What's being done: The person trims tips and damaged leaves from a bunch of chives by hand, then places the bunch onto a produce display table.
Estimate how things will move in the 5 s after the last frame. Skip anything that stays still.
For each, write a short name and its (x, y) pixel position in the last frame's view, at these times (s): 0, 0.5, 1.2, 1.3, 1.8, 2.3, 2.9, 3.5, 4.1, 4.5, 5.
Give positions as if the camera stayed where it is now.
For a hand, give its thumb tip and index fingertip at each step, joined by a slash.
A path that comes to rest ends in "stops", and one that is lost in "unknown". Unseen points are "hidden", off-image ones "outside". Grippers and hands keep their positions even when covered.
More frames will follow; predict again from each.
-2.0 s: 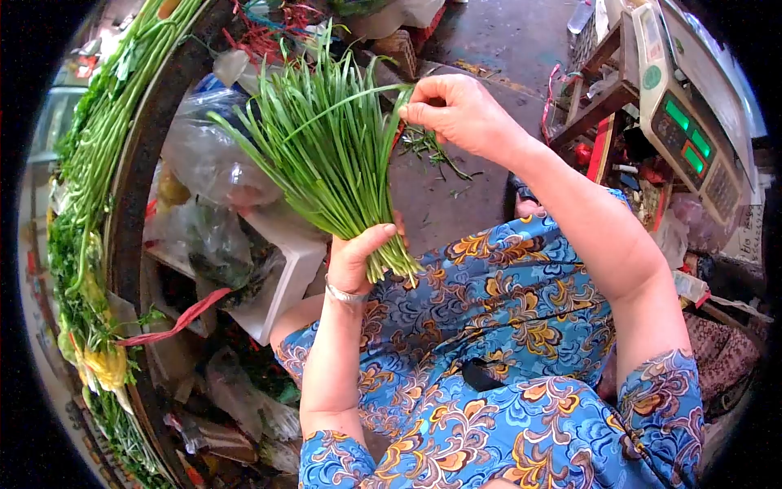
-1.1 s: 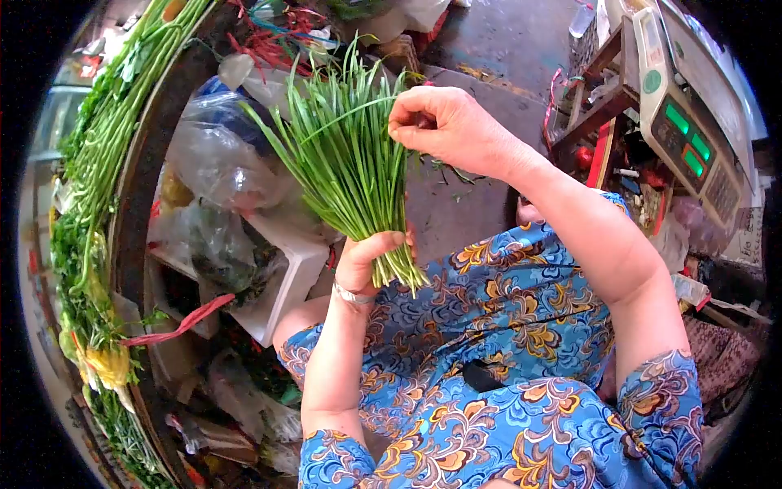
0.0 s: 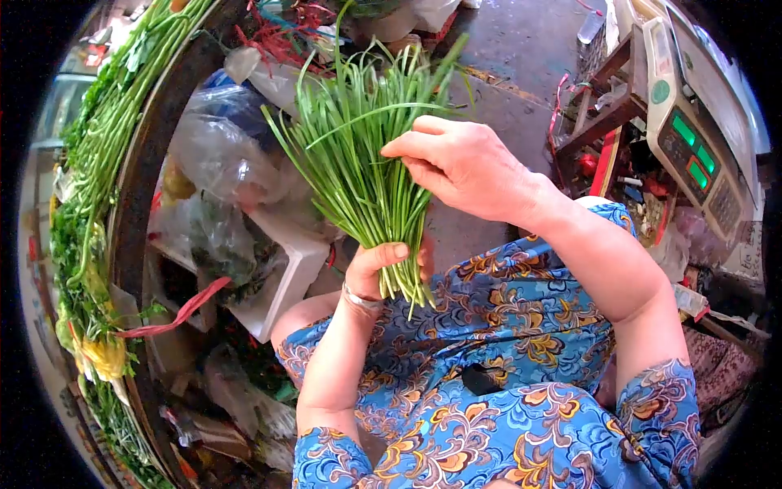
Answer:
bunch of green chives: (369, 181) (363, 181) (385, 173) (385, 175) (380, 170) (401, 169) (401, 172) (428, 174) (422, 180) (350, 167) (340, 174)
left hand: (401, 250)/(424, 218) (392, 248)/(417, 204) (425, 253)/(433, 222) (427, 252)/(433, 226) (420, 246)/(425, 216) (437, 255)/(440, 233) (436, 255)/(438, 234) (451, 265)/(452, 239) (441, 267)/(447, 241) (396, 248)/(409, 227) (391, 257)/(405, 243)
right hand: (411, 165)/(400, 154) (421, 172)/(412, 165) (416, 134)/(415, 128) (407, 153)/(407, 149) (411, 149)/(419, 151) (420, 107)/(423, 105) (447, 104)/(451, 94) (438, 93)/(417, 64) (440, 94)/(438, 90) (456, 68)/(451, 53) (453, 100)/(451, 90)

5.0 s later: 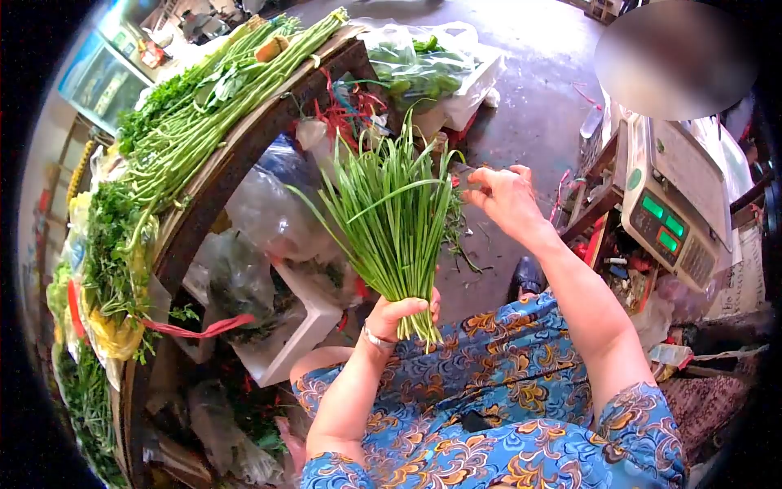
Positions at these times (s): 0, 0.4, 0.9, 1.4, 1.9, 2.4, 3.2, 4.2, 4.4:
bunch of green chives: (393, 238) (402, 236) (428, 239) (427, 241) (430, 242) (445, 250) (429, 235) (448, 249) (460, 256)
left hand: (423, 302)/(432, 295) (430, 308)/(437, 292) (443, 321)/(449, 301) (446, 321)/(449, 305) (447, 324)/(451, 303) (453, 332)/(457, 318) (439, 319)/(444, 296) (441, 331)/(448, 305) (445, 341)/(454, 311)
right hand: (476, 196)/(475, 189) (478, 170)/(477, 160) (478, 179)/(478, 170) (483, 171)/(474, 151) (493, 162)/(488, 157) (483, 179)/(471, 151) (501, 155)/(492, 157) (501, 152)/(490, 134) (502, 162)/(485, 139)

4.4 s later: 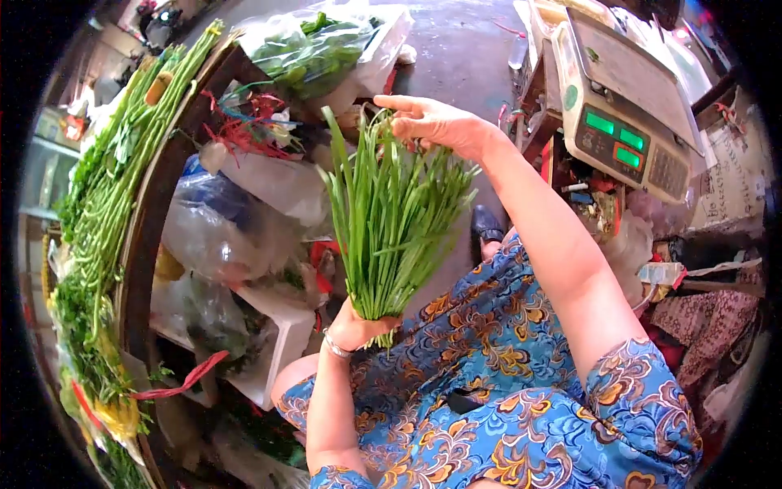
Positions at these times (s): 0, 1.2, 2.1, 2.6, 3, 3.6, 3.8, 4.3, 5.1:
bunch of green chives: (389, 235) (335, 235) (341, 243) (305, 242) (301, 241) (326, 242) (334, 246) (314, 249) (313, 248)
left hand: (398, 328)/(399, 294) (363, 319)/(363, 298) (364, 328)/(372, 303) (340, 317)/(353, 284) (338, 310)/(351, 267) (356, 317)/(370, 286) (365, 321)/(377, 295) (352, 322)/(361, 309) (353, 296)/(358, 274)
right hand: (388, 125)/(377, 103) (418, 68)/(416, 71) (383, 104)/(387, 115) (391, 101)/(384, 97) (386, 120)/(377, 108) (351, 134)/(361, 107) (355, 128)/(368, 124) (407, 90)/(404, 83) (363, 176)/(366, 160)

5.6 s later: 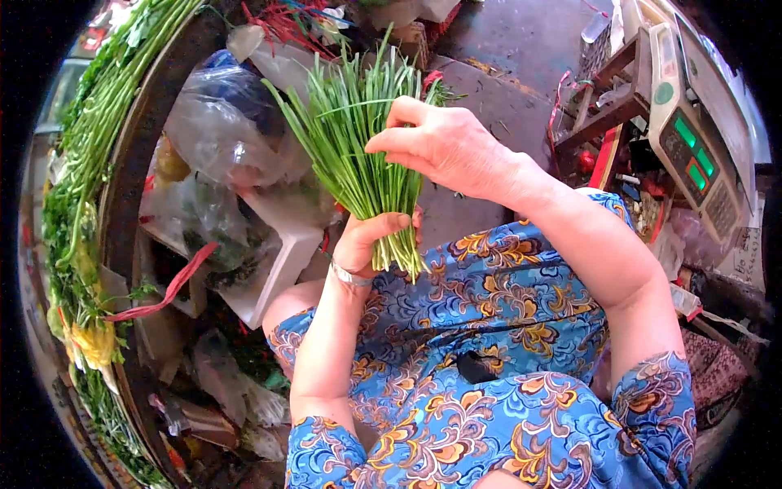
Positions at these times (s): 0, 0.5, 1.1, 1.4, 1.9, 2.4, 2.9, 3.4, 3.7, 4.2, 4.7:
bunch of green chives: (364, 156) (356, 158) (357, 159) (359, 156) (365, 155) (359, 156) (354, 156) (344, 156) (341, 155) stops
left hand: (399, 219)/(409, 195) (395, 212)/(400, 191) (396, 211)/(399, 186) (398, 215)/(401, 189) (401, 214)/(408, 196) (398, 212)/(398, 187) (396, 209)/(397, 186) (381, 206)/(391, 186) (377, 209)/(387, 177) (376, 206)/(388, 183) (383, 206)/(389, 180)
right hand: (393, 157)/(385, 150) (395, 164)/(393, 155) (403, 180)/(402, 171) (405, 139)/(402, 127) (397, 172)/(394, 165) (392, 170)/(387, 164) (399, 182)/(407, 174) (452, 131)/(431, 122) (432, 118)/(433, 114) (408, 165)/(415, 150) (392, 180)/(395, 182)

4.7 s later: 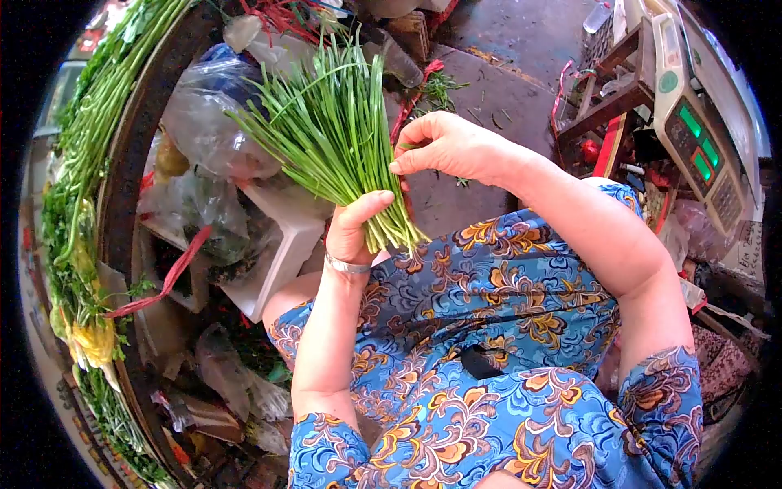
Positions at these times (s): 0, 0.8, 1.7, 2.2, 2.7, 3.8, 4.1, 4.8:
bunch of green chives: (337, 144) (319, 145) (313, 146) (321, 142) (324, 143) (340, 139) (342, 142) (346, 139)
left hand: (386, 194)/(392, 168) (370, 187)/(373, 157) (368, 171)/(372, 157) (351, 163)/(371, 141) (377, 176)/(374, 145) (390, 183)/(392, 157) (391, 185)/(400, 155) (397, 193)/(397, 160)
right hand: (395, 168)/(399, 169) (444, 168)/(440, 170) (395, 200)/(399, 192) (411, 208)/(417, 197) (409, 217)/(420, 204) (393, 162)/(405, 161) (395, 157)/(402, 158) (400, 138)/(397, 130)

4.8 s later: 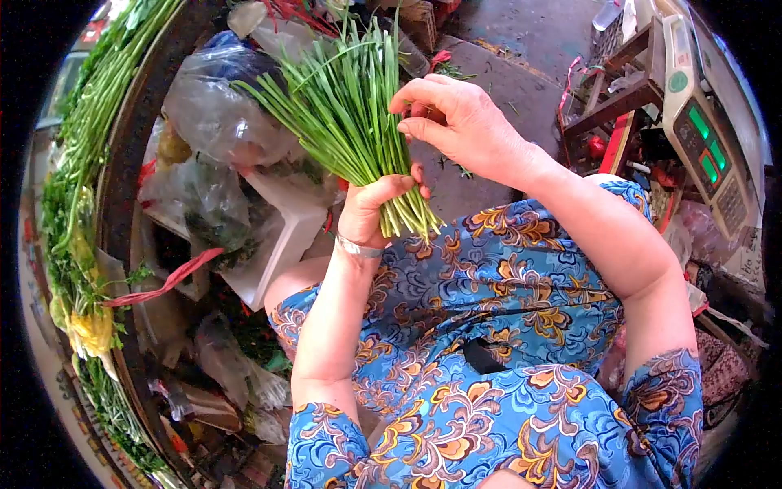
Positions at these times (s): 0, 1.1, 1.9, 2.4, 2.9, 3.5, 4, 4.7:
bunch of green chives: (354, 125) (364, 125) (364, 128) (358, 128) (350, 127) (334, 134) (336, 131) (346, 129)
left hand: (406, 181)/(406, 147) (413, 187)/(416, 148) (410, 178)/(416, 159) (351, 148)/(400, 153) (383, 156)/(397, 144) (373, 157)/(395, 148) (373, 155)/(383, 144) (377, 160)/(395, 143)
right hand: (411, 124)/(407, 117) (412, 131)/(408, 121) (401, 159)/(401, 153) (403, 176)/(406, 170) (407, 190)/(410, 182) (405, 188)/(404, 182) (407, 179)/(410, 171) (396, 160)/(385, 158)

